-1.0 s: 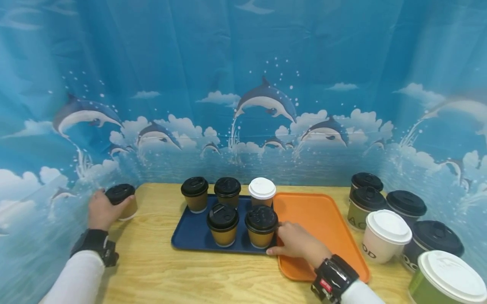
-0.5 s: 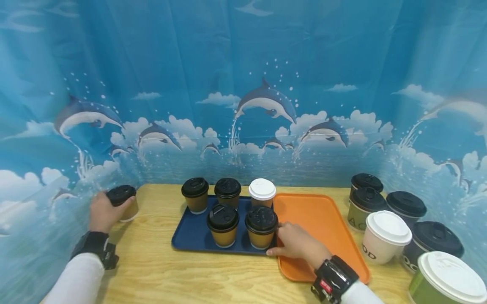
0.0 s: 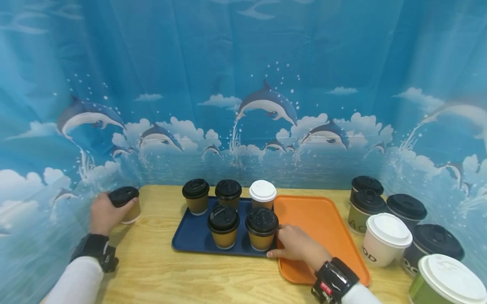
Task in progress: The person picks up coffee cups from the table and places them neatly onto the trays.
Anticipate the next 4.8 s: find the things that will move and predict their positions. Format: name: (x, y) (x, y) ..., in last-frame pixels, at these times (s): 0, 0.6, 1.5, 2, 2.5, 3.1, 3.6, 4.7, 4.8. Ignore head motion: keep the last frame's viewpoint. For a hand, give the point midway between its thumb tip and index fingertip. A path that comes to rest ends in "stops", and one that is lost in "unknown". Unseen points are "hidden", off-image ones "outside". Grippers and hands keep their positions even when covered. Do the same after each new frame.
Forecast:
brown paper cup with black lid: (126, 204) (144, 202) (183, 217) (187, 221) (186, 223) stops
left hand: (120, 198) (142, 195) (182, 210) (188, 213) stops

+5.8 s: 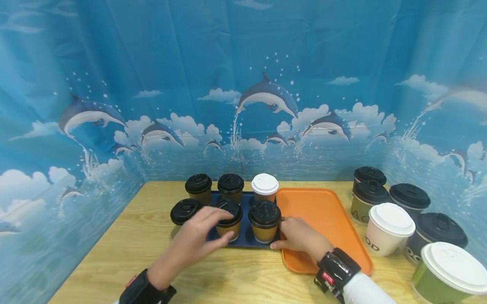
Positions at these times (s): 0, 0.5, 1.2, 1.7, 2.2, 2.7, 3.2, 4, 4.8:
white paper cup with white lid: (389, 229) (389, 229) (389, 229) (389, 229) (382, 229) (376, 226) (344, 198) (291, 181) (288, 182)
left hand: (232, 228) (287, 277) (283, 276) (283, 278) (281, 276) (281, 277) (282, 277) (279, 282) (281, 283)
right hand: (272, 241) (273, 242) (274, 234) (340, 205) (381, 213) (374, 211) (338, 187) (287, 171) (282, 172)

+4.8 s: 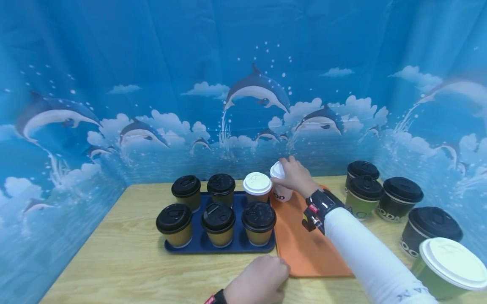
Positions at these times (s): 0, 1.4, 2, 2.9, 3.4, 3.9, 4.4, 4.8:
green paper cup with black lid: (362, 198) (362, 198) (361, 198) (341, 183) (325, 180) (321, 180) stops
right hand: (275, 170) (362, 181) (360, 185) (340, 169) (323, 168) stops

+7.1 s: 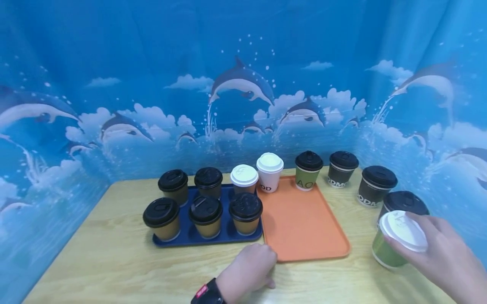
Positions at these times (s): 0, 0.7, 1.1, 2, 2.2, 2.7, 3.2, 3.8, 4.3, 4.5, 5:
green paper cup with white lid: (398, 240) (331, 203) (290, 188) (278, 198) stops
right hand: (395, 227) (329, 195) (288, 180) (273, 189) (272, 190) (273, 191) (273, 191) (272, 190) (342, 177) (381, 184) (395, 198)

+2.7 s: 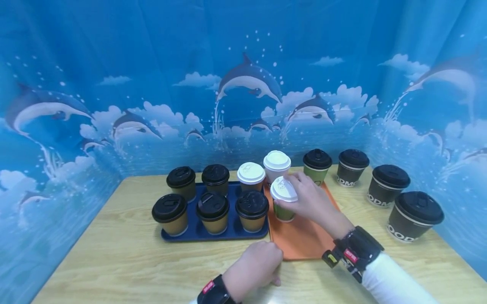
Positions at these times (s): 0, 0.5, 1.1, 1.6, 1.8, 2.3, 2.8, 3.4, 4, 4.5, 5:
dark lettered cup with black lid: (413, 217) (413, 217) (413, 217) (413, 217) (413, 217) (414, 216) (412, 216) (404, 214) (365, 198) (332, 185) (330, 195)
right hand: (279, 189) (280, 189) (279, 188) (351, 176) (392, 184) (407, 199) (408, 201) (401, 199) (361, 185) (326, 173) (325, 182)

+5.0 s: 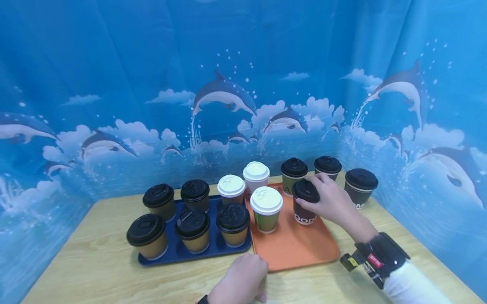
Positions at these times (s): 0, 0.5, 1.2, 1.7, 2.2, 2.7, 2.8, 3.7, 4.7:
dark lettered cup with black lid: (359, 187) (359, 187) (359, 187) (359, 187) (359, 187) (359, 187) (361, 190) (360, 191) (373, 197)
right hand: (302, 189) (302, 192) (302, 195) (301, 196) (314, 187) (356, 174) (356, 173) (357, 177) (361, 178)

